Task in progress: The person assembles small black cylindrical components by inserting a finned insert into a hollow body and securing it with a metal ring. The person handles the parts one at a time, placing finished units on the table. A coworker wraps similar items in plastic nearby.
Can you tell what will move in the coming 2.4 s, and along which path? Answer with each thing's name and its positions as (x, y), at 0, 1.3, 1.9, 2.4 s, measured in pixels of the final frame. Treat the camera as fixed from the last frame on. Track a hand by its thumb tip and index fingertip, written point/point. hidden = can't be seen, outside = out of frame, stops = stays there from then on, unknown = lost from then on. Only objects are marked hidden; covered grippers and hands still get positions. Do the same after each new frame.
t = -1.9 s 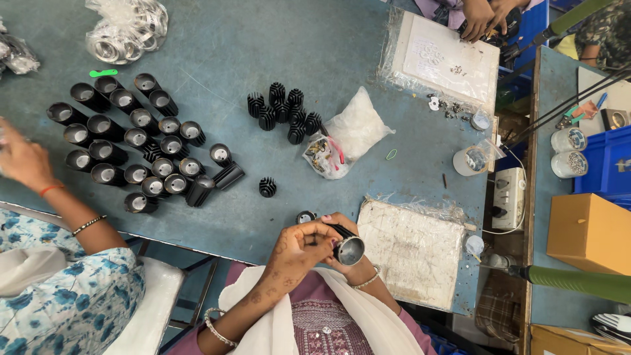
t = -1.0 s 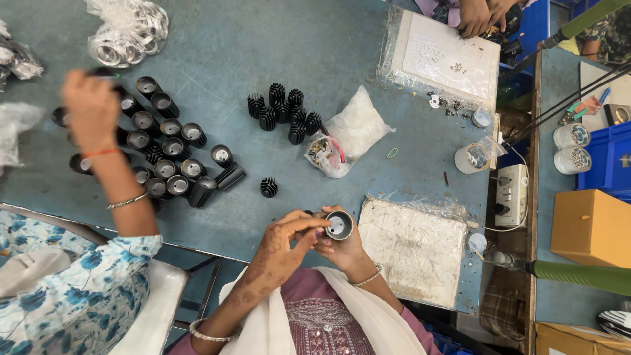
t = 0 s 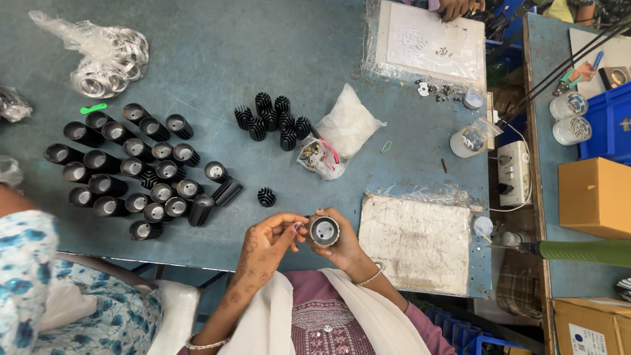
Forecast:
black cylindrical housing: (323, 231) (360, 223) (372, 233) (323, 195)
left hand: (297, 227)/(306, 221) (304, 154)/(307, 152) (315, 153)/(316, 144) (331, 201)/(328, 175)
right hand: (321, 211)/(316, 228) (365, 207)/(358, 216) (371, 216)/(364, 222) (342, 192)/(321, 203)

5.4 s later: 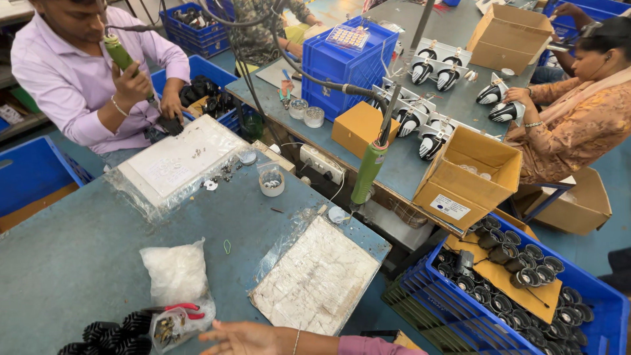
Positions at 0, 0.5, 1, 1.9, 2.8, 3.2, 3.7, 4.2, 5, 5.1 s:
left hand: (196, 333)/(193, 336) outside outside outside outside outside (171, 300)/(173, 300) (168, 304)/(166, 304) (155, 335)/(153, 347) outside
right hand: (216, 317)/(199, 338) (240, 297)/(203, 315) (219, 340)/outside (251, 332)/(249, 338) (253, 326)/(251, 335) (256, 310)/(254, 319) (200, 313)/(201, 321) (166, 317)/(170, 322) (205, 312)/(212, 314) (214, 308)/(221, 310)

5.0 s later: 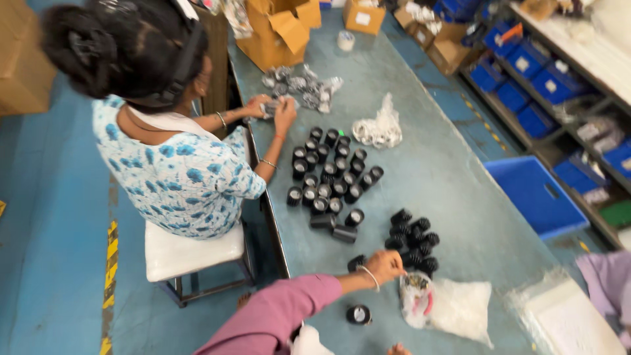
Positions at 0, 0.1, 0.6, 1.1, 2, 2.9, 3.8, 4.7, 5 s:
black cylindrical housing: (315, 134) (315, 134) (315, 134) (315, 134) (323, 117) (312, 119) stops
black cylindrical housing: (358, 315) (358, 315) (358, 315) hidden hidden (334, 311) (335, 303) (332, 309) (334, 303)
left hand: (410, 272)/(401, 268) (396, 268)/(389, 267) (288, 234)/(289, 233) (294, 219)/(294, 219) (333, 128)/(327, 113) (321, 314)/(351, 279) (332, 317)/(338, 291) (320, 325)/(342, 308) (332, 323)/(345, 294)
right hand: (403, 310)/(397, 314) (403, 319)/(397, 324) (388, 295)/(375, 305) (356, 252)/(352, 250) (385, 281)/(384, 281) (348, 312)/(352, 304) (356, 301)/(361, 301) (360, 302)/(359, 303) (357, 298)/(358, 298)

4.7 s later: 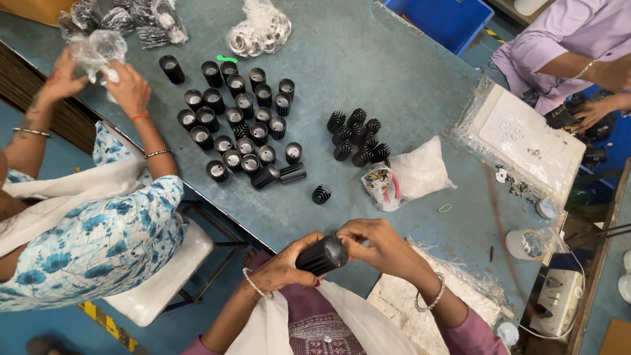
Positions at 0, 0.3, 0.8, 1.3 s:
left hand: (319, 282)/(329, 252) (328, 271)/(325, 238) (325, 278)/(326, 233) (324, 286)/(330, 236)
right hand: (342, 241)/(341, 240) (337, 242)/(338, 238) (335, 249)/(338, 242) (335, 253)/(333, 241)

